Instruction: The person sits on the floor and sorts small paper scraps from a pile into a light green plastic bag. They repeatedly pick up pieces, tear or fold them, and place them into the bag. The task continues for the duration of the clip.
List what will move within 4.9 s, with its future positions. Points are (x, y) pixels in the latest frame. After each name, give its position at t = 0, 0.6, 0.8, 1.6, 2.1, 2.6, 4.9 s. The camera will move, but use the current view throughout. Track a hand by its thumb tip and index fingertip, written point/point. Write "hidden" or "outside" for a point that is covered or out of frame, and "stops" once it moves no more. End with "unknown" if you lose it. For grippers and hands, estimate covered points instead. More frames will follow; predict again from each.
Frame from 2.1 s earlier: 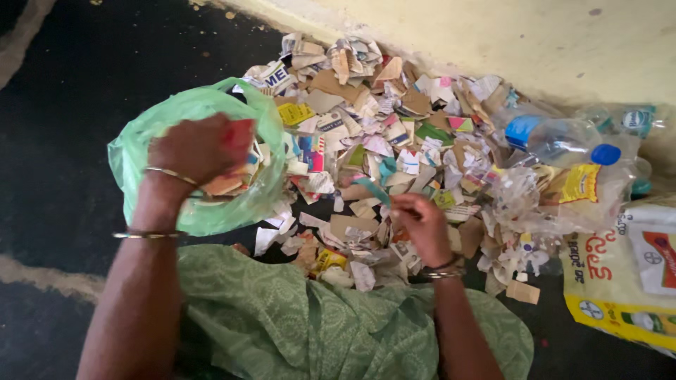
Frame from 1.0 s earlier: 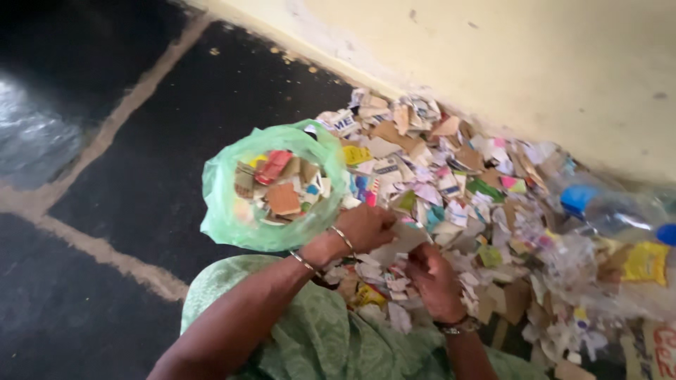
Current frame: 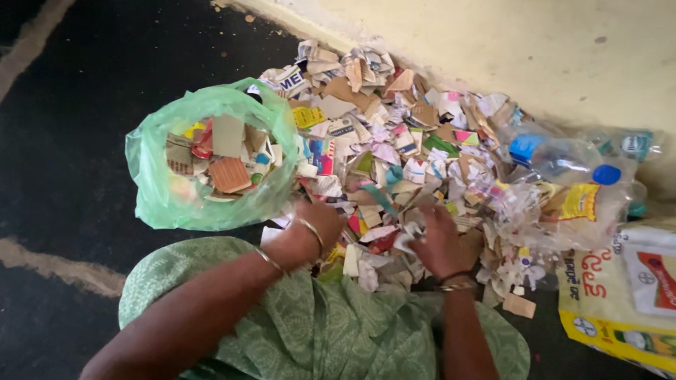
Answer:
small orange piece: hidden hidden hidden (370, 235) (366, 229) (390, 211) outside
left hand: (332, 235)/(336, 228) (344, 346)/(343, 336) (351, 329)/(349, 314) (357, 219)/(360, 203) (352, 206)/(354, 199) (380, 221)/(391, 199) unknown
right hand: (405, 248)/(417, 216) (390, 216)/(396, 195) (396, 220)/(405, 198) (405, 223)/(408, 206) (372, 235)/(375, 222) (398, 224)/(391, 210) outside

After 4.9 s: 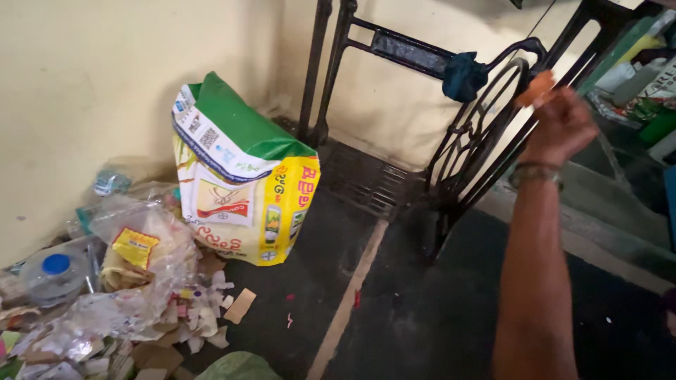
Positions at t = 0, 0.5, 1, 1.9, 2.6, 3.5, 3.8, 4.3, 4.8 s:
small orange piece: (537, 89) outside outside hidden hidden hidden hidden hidden hidden
right hand: (550, 94)/(547, 102) outside outside (117, 375)/(100, 370) outside outside/(167, 376) outside outside outside

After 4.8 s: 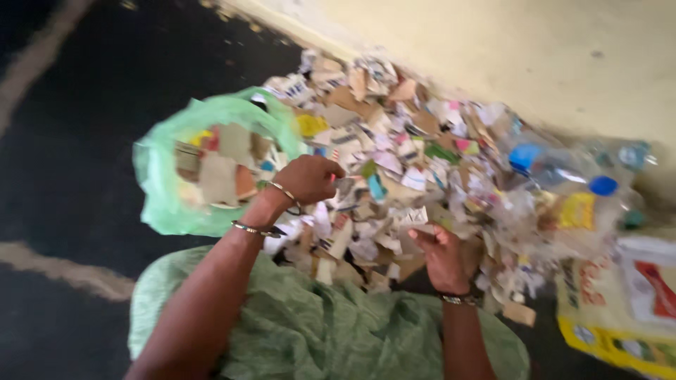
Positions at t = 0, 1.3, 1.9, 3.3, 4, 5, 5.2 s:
light green plastic bag: (217, 166) (221, 175) (209, 173) (212, 186) (227, 174) stops
blue and pink printed card: (332, 164) (332, 164) hidden (230, 196) hidden (230, 162) (230, 162)
left hand: (330, 185)/(341, 177) (205, 147)/(199, 124) (226, 147)/(214, 132) (190, 144)/(183, 115) (220, 134)/(192, 86) (333, 228)/(332, 223) (353, 209)/(348, 206)
right hand: (413, 234)/(413, 229) (244, 207)/(235, 194) (283, 155)/(277, 140) (260, 181)/(258, 184) (301, 171)/(306, 150) (420, 218)/(422, 214) (417, 218)/(415, 220)

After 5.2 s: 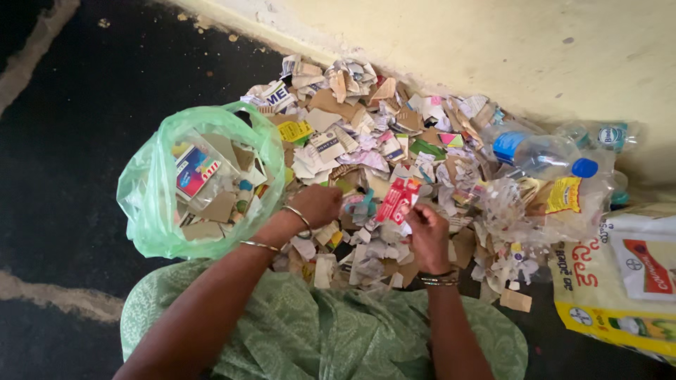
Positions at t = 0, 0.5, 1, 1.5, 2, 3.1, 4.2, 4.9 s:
red and white toothpaste carton piece: (397, 202) (299, 160) (214, 196) (217, 187) stops
lime green and white carton piece: hidden hidden hidden (346, 194) (362, 206) hidden (196, 168) (196, 168)
left hand: (341, 205)/(336, 203) (292, 168)/(293, 153) (284, 173)/(271, 161) (343, 217)/(346, 195) (354, 194)/(361, 185) (224, 135)/(211, 132) (329, 204)/(338, 170) (350, 190)/(343, 179)
right hand: (404, 208)/(403, 210) (385, 207)/(387, 200) (378, 226)/(368, 207) (405, 198)/(410, 204) (404, 201)/(396, 205) (364, 208)/(365, 195) (376, 217)/(383, 194) (395, 204)/(394, 193)

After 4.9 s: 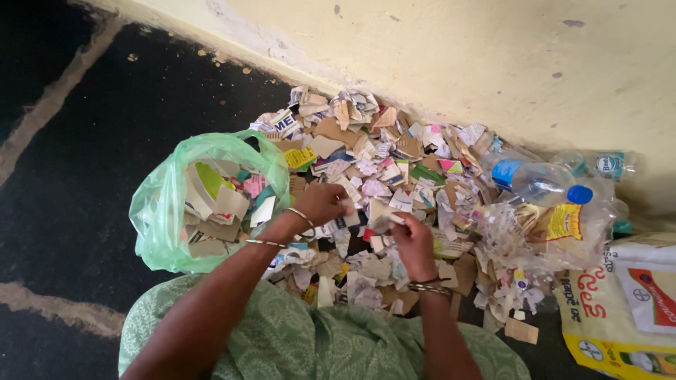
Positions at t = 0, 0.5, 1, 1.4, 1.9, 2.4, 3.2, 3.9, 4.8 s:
light green plastic bag: (209, 203) (209, 203) (201, 212) (192, 205) (182, 197) (182, 206) (183, 202) (173, 206) (200, 194)
white card with navy stripe: hidden (305, 202) (218, 206) hidden hidden hidden hidden hidden hidden
small off-white cardboard scrap: (382, 214) (367, 228) (247, 219) hidden hidden hidden hidden hidden hidden
left hand: (348, 211)/(343, 201) (314, 192)/(304, 181) (206, 172)/(205, 159) (185, 167)/(198, 148) (179, 170)/(196, 135) (185, 169)/(195, 129) (168, 173)/(182, 126) (184, 171)/(205, 163) (323, 325)/(321, 322)
right hand: (392, 225)/(391, 215) (378, 227)/(379, 236) (249, 226)/(247, 208) (217, 199)/(217, 178) (207, 162)/(210, 155) (188, 250)/(179, 229) (206, 220)/(193, 204) (285, 209)/(256, 205) (364, 249)/(355, 242)

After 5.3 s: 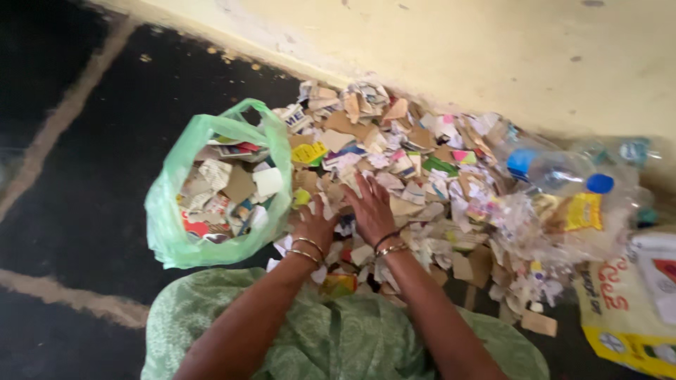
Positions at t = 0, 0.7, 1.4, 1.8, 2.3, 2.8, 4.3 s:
white carton scrap with blue edge: hidden (322, 194) (204, 173) (204, 173) (204, 173) hidden hidden
white cardboard piece with red print: hidden hidden hidden (379, 199) (317, 174) (203, 196) (203, 196)
left hand: (331, 227)/(338, 214) (313, 188)/(325, 181) (296, 178)/(296, 161) (348, 211)/(342, 196) (304, 171)/(301, 164) (306, 198)/(301, 175) (321, 172)/(328, 157)
right hand: (360, 205)/(345, 186) (392, 226)/(392, 219) (354, 208)/(342, 191) (375, 217)/(375, 199) (391, 213)/(385, 211) (351, 244)/(346, 218) (427, 212)/(422, 198)

